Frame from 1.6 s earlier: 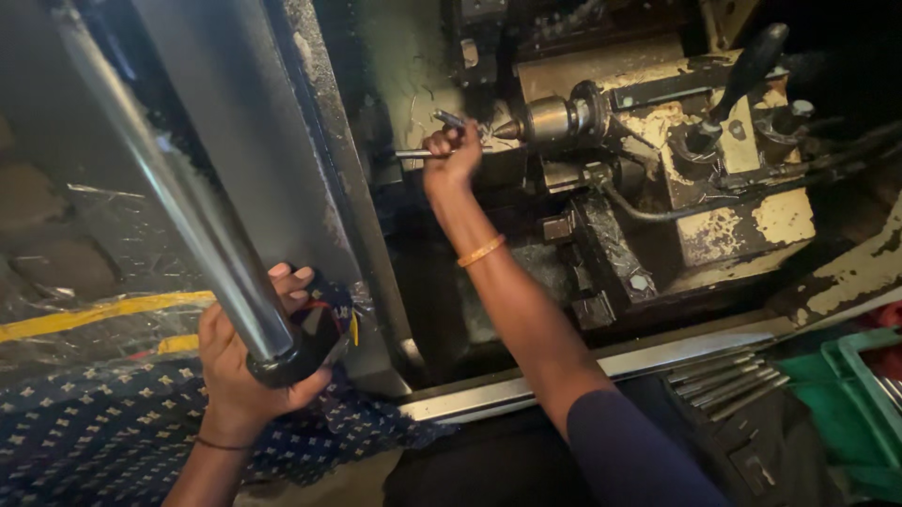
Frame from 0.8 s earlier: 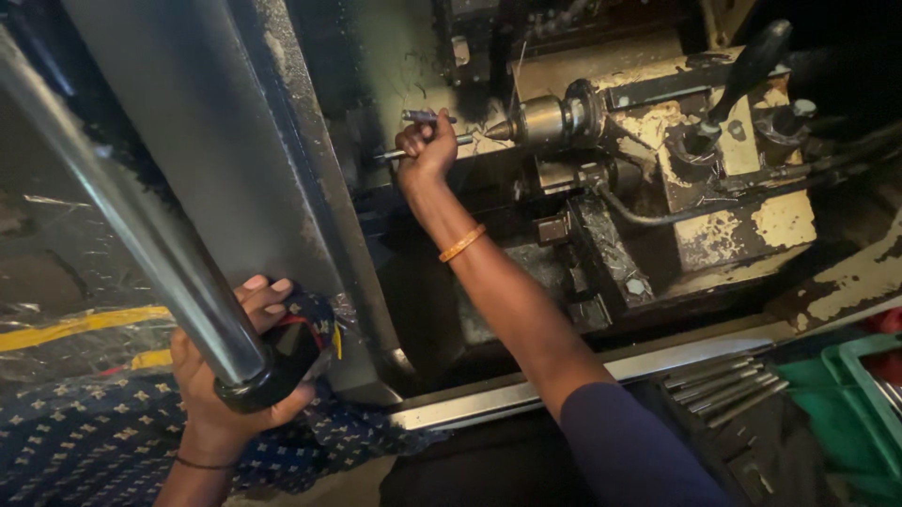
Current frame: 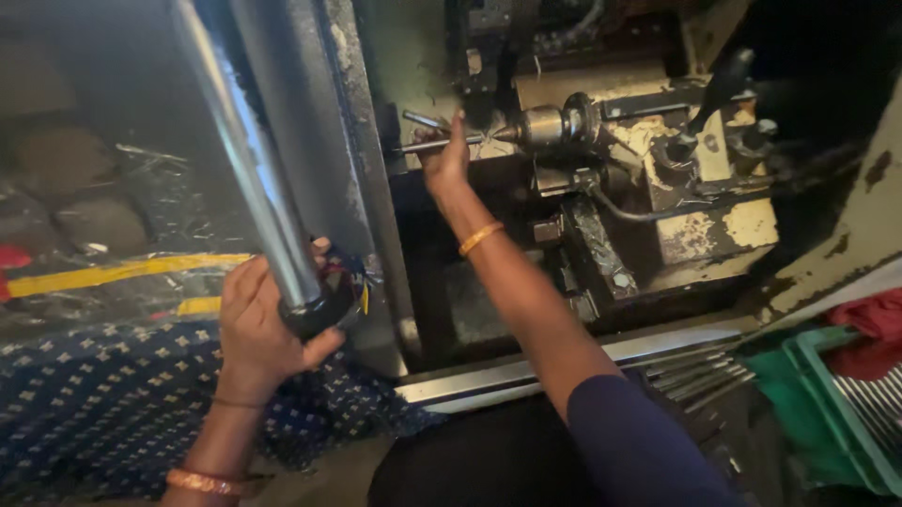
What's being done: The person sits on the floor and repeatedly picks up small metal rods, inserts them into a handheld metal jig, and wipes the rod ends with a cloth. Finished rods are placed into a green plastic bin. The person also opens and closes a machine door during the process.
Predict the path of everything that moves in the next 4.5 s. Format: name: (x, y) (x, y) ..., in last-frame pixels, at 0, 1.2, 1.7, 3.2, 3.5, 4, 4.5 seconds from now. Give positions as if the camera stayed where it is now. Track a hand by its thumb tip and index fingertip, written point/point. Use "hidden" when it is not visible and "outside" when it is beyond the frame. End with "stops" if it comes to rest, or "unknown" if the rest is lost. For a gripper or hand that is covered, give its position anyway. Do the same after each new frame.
sliding machine door with handle and blue cloth: (141, 268) (269, 249) (272, 262) (358, 226) (426, 220) (511, 211) (473, 243)
machined steel rod: (427, 123) outside outside outside (759, 420) (709, 461) (739, 481)
plain steel rod: (440, 144) (460, 148) (460, 148) hidden hidden hidden hidden
left hand: (352, 323)/(309, 259) (304, 310)/(293, 241) (281, 290)/(297, 239) (696, 131)/(669, 150) (880, 110)/(841, 132) outside (808, 278)/(812, 271)
right hand: (462, 103)/(436, 110) outside outside outside (751, 429)/(754, 400) (704, 470)/(711, 471) (740, 498)/(740, 483)

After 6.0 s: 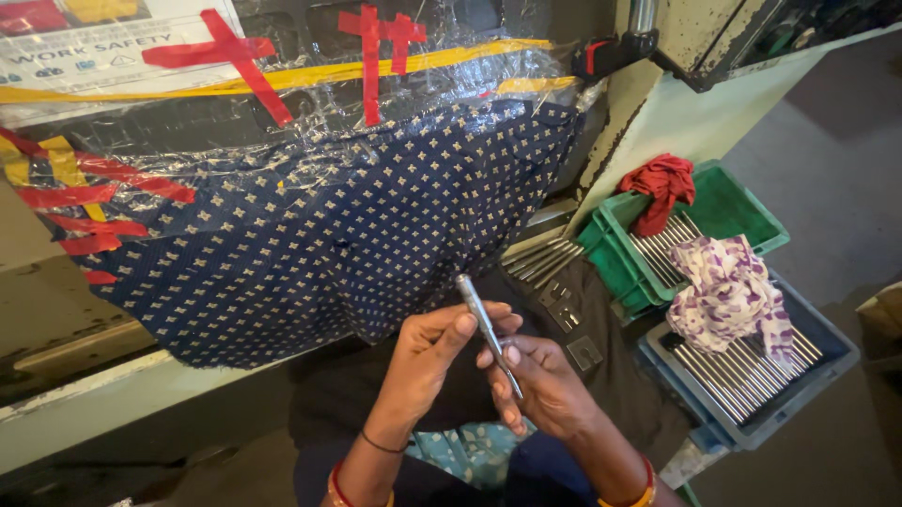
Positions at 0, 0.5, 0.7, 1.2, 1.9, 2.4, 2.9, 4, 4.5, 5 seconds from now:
machined steel rod: (489, 335) (489, 346) (492, 348) (492, 334) (502, 332) (629, 297) (643, 346) (624, 353) (612, 353) (612, 347)
medium slotted metal gauge: (564, 317) (564, 317) (564, 317) (564, 317) (564, 317) (564, 317) (564, 317) hidden hidden (584, 361)
left hand: (468, 318)/(501, 310) (461, 318)/(481, 307) (470, 326)/(484, 311) (485, 334)/(498, 323) (474, 327)/(473, 317) (578, 316)/(576, 307) (555, 318)/(567, 303) (569, 333)/(564, 326) (577, 371)/(590, 341) (572, 377)/(587, 341)
right hand: (512, 349)/(486, 362) (515, 354)/(487, 376) (516, 354)/(492, 378) (518, 351)/(494, 370) (529, 330)/(515, 327) (640, 298)/(625, 288) (648, 345)/(640, 335) (620, 357)/(617, 351) (609, 360)/(608, 353) (610, 355)/(611, 346)

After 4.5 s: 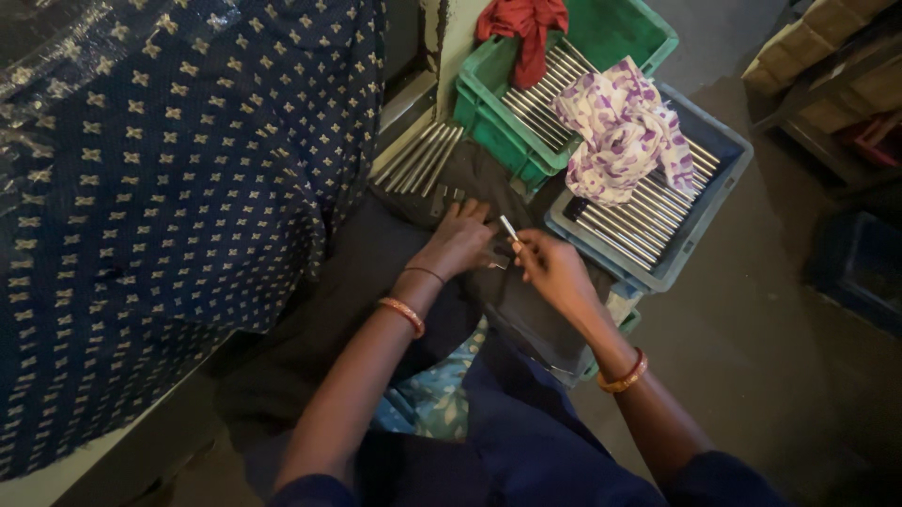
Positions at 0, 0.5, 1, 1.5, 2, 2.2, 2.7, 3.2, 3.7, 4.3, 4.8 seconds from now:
machined steel rod: (517, 239) (516, 234) (535, 236) (467, 226) (460, 217) (458, 218) (459, 217) (501, 193) (512, 232) (512, 269) (512, 255)
large square slotted metal gauge: (489, 248) (489, 248) (489, 248) (489, 248) (489, 248) (489, 248) (489, 248) (489, 248) (467, 243) (471, 249) (465, 223)
medium slotted metal gauge: hidden (494, 254) (499, 230) (451, 215) (448, 211) (450, 213) (450, 214) (471, 224) (496, 242) stops
left hand: (492, 264)/(496, 228) (489, 270)/(495, 227) (496, 229)/(489, 229) (456, 179)/(455, 204) (455, 178)/(452, 207) (460, 182)/(459, 206) (459, 179)/(458, 201) (468, 191)/(463, 215) (461, 244)/(461, 228) (457, 247)/(458, 225) (476, 220)/(468, 215)
right hand: (516, 250)/(514, 240) (516, 245)/(515, 233) (537, 217)/(517, 226) (471, 232)/(465, 246) (462, 221)/(459, 239) (469, 220)/(463, 243) (469, 222)/(462, 242) (506, 200)/(492, 215) (504, 247)/(506, 236) (520, 274)/(527, 273) (522, 264)/(526, 266)

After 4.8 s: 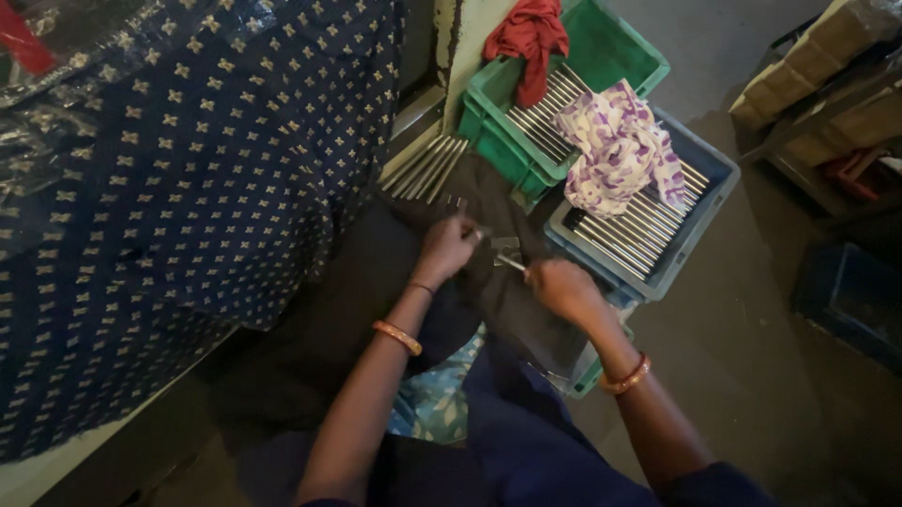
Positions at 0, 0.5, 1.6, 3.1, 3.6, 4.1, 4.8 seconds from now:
machined steel rod: (519, 266) (486, 230) (463, 226) (471, 230) (517, 214) (510, 223) (504, 212)
large square slotted metal gauge: (475, 232) (450, 226) (455, 225) (460, 226) (481, 247) (495, 270) (495, 270)
small dark slotted metal gauge: (454, 206) (454, 206) (454, 206) (454, 206) (454, 206) (443, 204) (462, 223)
left hand: (484, 231)/(476, 227) (455, 198)/(455, 218) (464, 201)/(463, 222) (472, 202)/(472, 223) (482, 211)/(479, 224) (457, 227)/(442, 200) (470, 222)/(459, 222)
right hand: (528, 274)/(532, 277) (495, 245)/(487, 247) (471, 240)/(465, 249) (461, 242)/(478, 261) (501, 218)/(504, 242) (502, 229)/(501, 250) (512, 223)/(492, 230)

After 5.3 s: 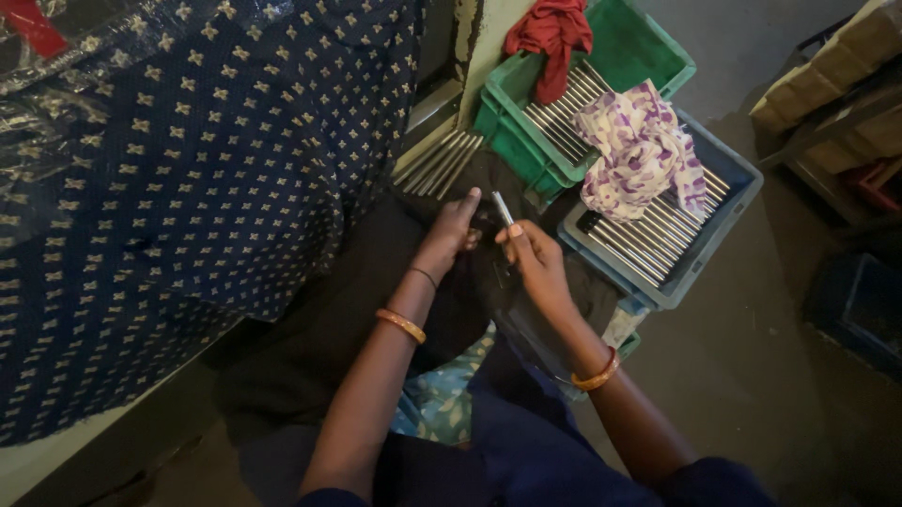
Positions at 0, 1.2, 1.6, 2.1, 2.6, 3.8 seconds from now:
machined steel rod: (507, 218) (507, 225) (614, 15) (588, 72) hidden hidden
left hand: (476, 188)/(480, 216) (472, 185)/(480, 214) (480, 204)/(474, 206) (478, 207)/(473, 200) (477, 217)/(473, 216) (476, 221)/(469, 217)
right hand: (514, 228)/(499, 241) (492, 229)/(504, 250) (597, 24)/(583, 30) (567, 89)/(588, 96) (535, 128)/(535, 115) (546, 147)/(529, 134)

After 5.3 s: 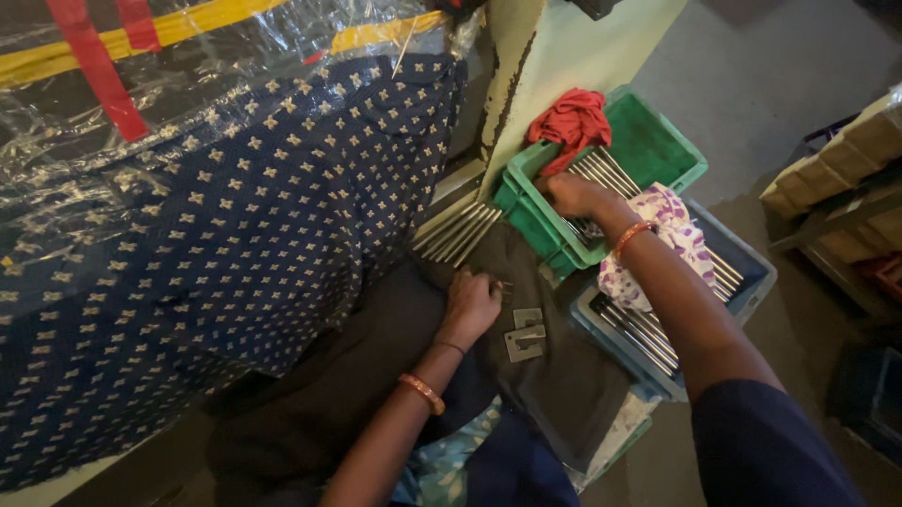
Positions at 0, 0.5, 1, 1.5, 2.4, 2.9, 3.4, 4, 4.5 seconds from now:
right hand: (538, 208)/(528, 196) (537, 211)/(524, 204) (532, 211)/(525, 205) (533, 210)/(531, 205) (525, 199)/(519, 195) stops

